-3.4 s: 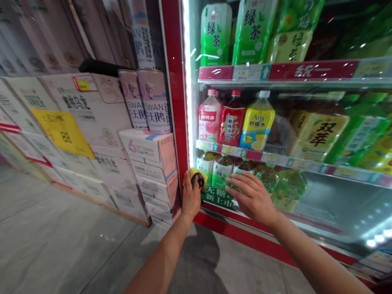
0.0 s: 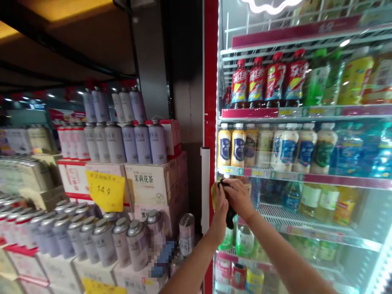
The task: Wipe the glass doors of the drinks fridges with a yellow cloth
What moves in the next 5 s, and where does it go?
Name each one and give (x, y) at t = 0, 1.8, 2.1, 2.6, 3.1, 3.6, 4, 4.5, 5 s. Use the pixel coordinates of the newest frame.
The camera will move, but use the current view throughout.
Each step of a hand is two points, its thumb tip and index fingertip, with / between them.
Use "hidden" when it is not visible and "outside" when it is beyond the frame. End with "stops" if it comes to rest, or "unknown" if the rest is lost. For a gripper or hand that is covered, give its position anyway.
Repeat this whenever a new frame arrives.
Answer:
yellow and black cloth: (222, 201) (206, 179) (209, 220) hidden hidden hidden hidden hidden hidden
red-framed glass fridge door with lit logo: (300, 176) hidden (298, 196) outside hidden hidden hidden hidden hidden
right hand: (225, 189)/(218, 189) (202, 169)/(214, 162) (199, 200)/(220, 185) unknown

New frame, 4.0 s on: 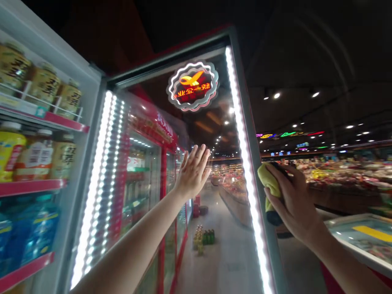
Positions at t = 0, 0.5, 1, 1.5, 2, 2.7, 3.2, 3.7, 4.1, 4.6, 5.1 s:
yellow and black cloth: (272, 188) (214, 118) (213, 109) (205, 115) (193, 124) (201, 129) (188, 132) (176, 129) (160, 138) (150, 141) (140, 137)
red-framed glass fridge door with lit logo: (181, 200) (173, 176) (172, 168) (174, 168) (177, 175) (178, 182) (177, 182) (179, 184) (180, 184) (179, 187) (182, 187)
left hand: (208, 170)/(211, 151) (202, 142)/(203, 129) (198, 144)/(200, 132) (193, 138)/(194, 127) (182, 142)/(181, 130) (173, 146)/(172, 133) (157, 144)/(156, 132) (146, 149)/(144, 136) (143, 150)/(140, 138) (136, 153)/(130, 140) (130, 155)/(126, 144)
right hand: (267, 187)/(267, 164) (212, 116)/(210, 105) (210, 112)/(211, 99) (202, 120)/(201, 109) (193, 126)/(188, 121) (197, 133)/(191, 127) (186, 134)/(182, 131) (174, 134)/(168, 126) (161, 141)/(155, 135) (152, 144)/(145, 140) (141, 140)/(135, 136)

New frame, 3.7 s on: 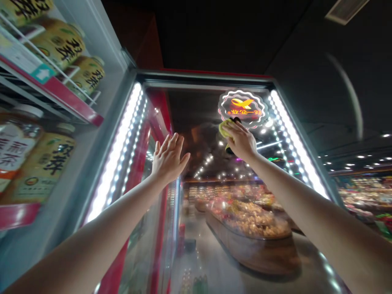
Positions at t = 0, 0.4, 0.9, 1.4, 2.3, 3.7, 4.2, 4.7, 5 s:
yellow and black cloth: (228, 131) (207, 141) (194, 143) (179, 138) (148, 136) (135, 158) (165, 140) (189, 137) (206, 149)
red-framed glass fridge door with lit logo: (209, 208) (208, 209) (204, 215) (205, 217) (199, 210) (207, 218) (210, 217) (215, 223) (221, 217)
left hand: (190, 153)/(185, 136) (184, 154)/(179, 138) (173, 158)/(164, 140) (164, 160)/(156, 145) (145, 161)/(137, 147) (119, 170)/(113, 151) (142, 166)/(143, 146) (169, 161)/(167, 143) (184, 160)/(183, 143)
right hand: (225, 138)/(217, 127) (209, 145)/(199, 137) (196, 148)/(185, 141) (180, 141)/(171, 135) (151, 138)/(142, 136) (131, 161)/(124, 157) (164, 148)/(156, 140) (187, 145)/(179, 135) (203, 154)/(195, 143)

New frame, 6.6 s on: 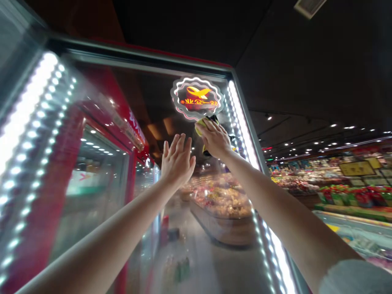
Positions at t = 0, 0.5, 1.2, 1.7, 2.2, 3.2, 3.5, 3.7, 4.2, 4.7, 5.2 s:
yellow and black cloth: (208, 131) (229, 129) (246, 126) (252, 150) (238, 160) (224, 165) (206, 152) (211, 171) (191, 175) (179, 179) (161, 185)
red-framed glass fridge door with lit logo: (153, 204) (160, 195) (165, 190) (167, 191) (162, 196) (150, 212) (147, 218) (144, 222) (140, 229) (139, 240) (139, 248)
left hand: (192, 156)/(189, 139) (208, 156)/(206, 140) (226, 155)/(225, 141) (224, 156)/(222, 141) (213, 166)/(211, 149) (186, 176)/(185, 158) (178, 182)/(178, 164) (172, 186)/(173, 168) (151, 195)/(152, 174) (128, 202)/(132, 178) (105, 215)/(110, 189)
right hand: (204, 138)/(196, 126) (227, 133)/(220, 121) (242, 130)/(234, 128) (249, 156)/(239, 148) (232, 161)/(227, 146) (219, 167)/(210, 157) (202, 156)/(198, 142) (207, 172)/(199, 160) (187, 180)/(178, 170) (174, 185)/(163, 175) (157, 190)/(145, 181)

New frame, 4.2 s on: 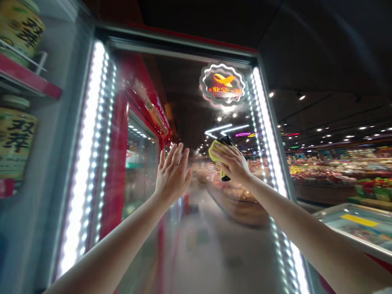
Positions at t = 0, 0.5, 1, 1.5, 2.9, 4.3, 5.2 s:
yellow and black cloth: (221, 153) (210, 156) (194, 160) (171, 163) (121, 164) (163, 156) (207, 152)
red-framed glass fridge door with lit logo: (184, 192) (183, 199) (184, 206) (185, 208) (193, 201) (195, 199) (187, 193)
left hand: (189, 167)/(188, 150) (172, 171)/(173, 152) (157, 179)/(157, 160) (135, 190)/(136, 169) (91, 199)/(86, 168) (129, 176)/(128, 154) (182, 160)/(180, 140)
right hand: (218, 157)/(209, 148) (205, 161)/(196, 151) (191, 164)/(181, 156) (167, 168)/(156, 158) (105, 168)/(95, 164) (154, 160)/(146, 148) (199, 153)/(192, 141)

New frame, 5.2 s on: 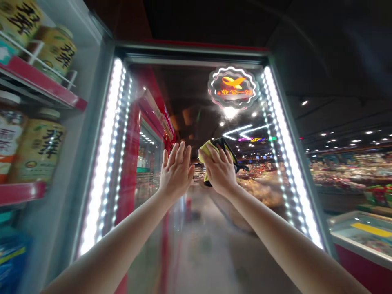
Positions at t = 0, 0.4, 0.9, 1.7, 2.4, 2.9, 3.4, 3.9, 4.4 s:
yellow and black cloth: (216, 157) (248, 149) (255, 150) (259, 147) (284, 152) (280, 151) (271, 156) (267, 162) (257, 169)
red-framed glass fridge door with lit logo: (197, 196) (200, 195) (199, 187) (204, 178) (210, 177) (212, 180) (213, 186) (218, 184) (205, 186)
left hand: (193, 165)/(191, 145) (202, 168)/(201, 150) (219, 168)/(218, 152) (238, 169)/(239, 153) (254, 170)/(253, 155) (254, 173)/(256, 158) (253, 181)/(256, 164) (250, 187)/(253, 169) (232, 192)/(237, 173)
right hand: (208, 158)/(202, 146) (237, 148)/(239, 133) (248, 150)/(244, 139) (257, 147)/(252, 136) (277, 157)/(270, 150) (273, 156)/(267, 146) (267, 161)/(261, 149) (263, 169)/(258, 157) (252, 174)/(248, 161)

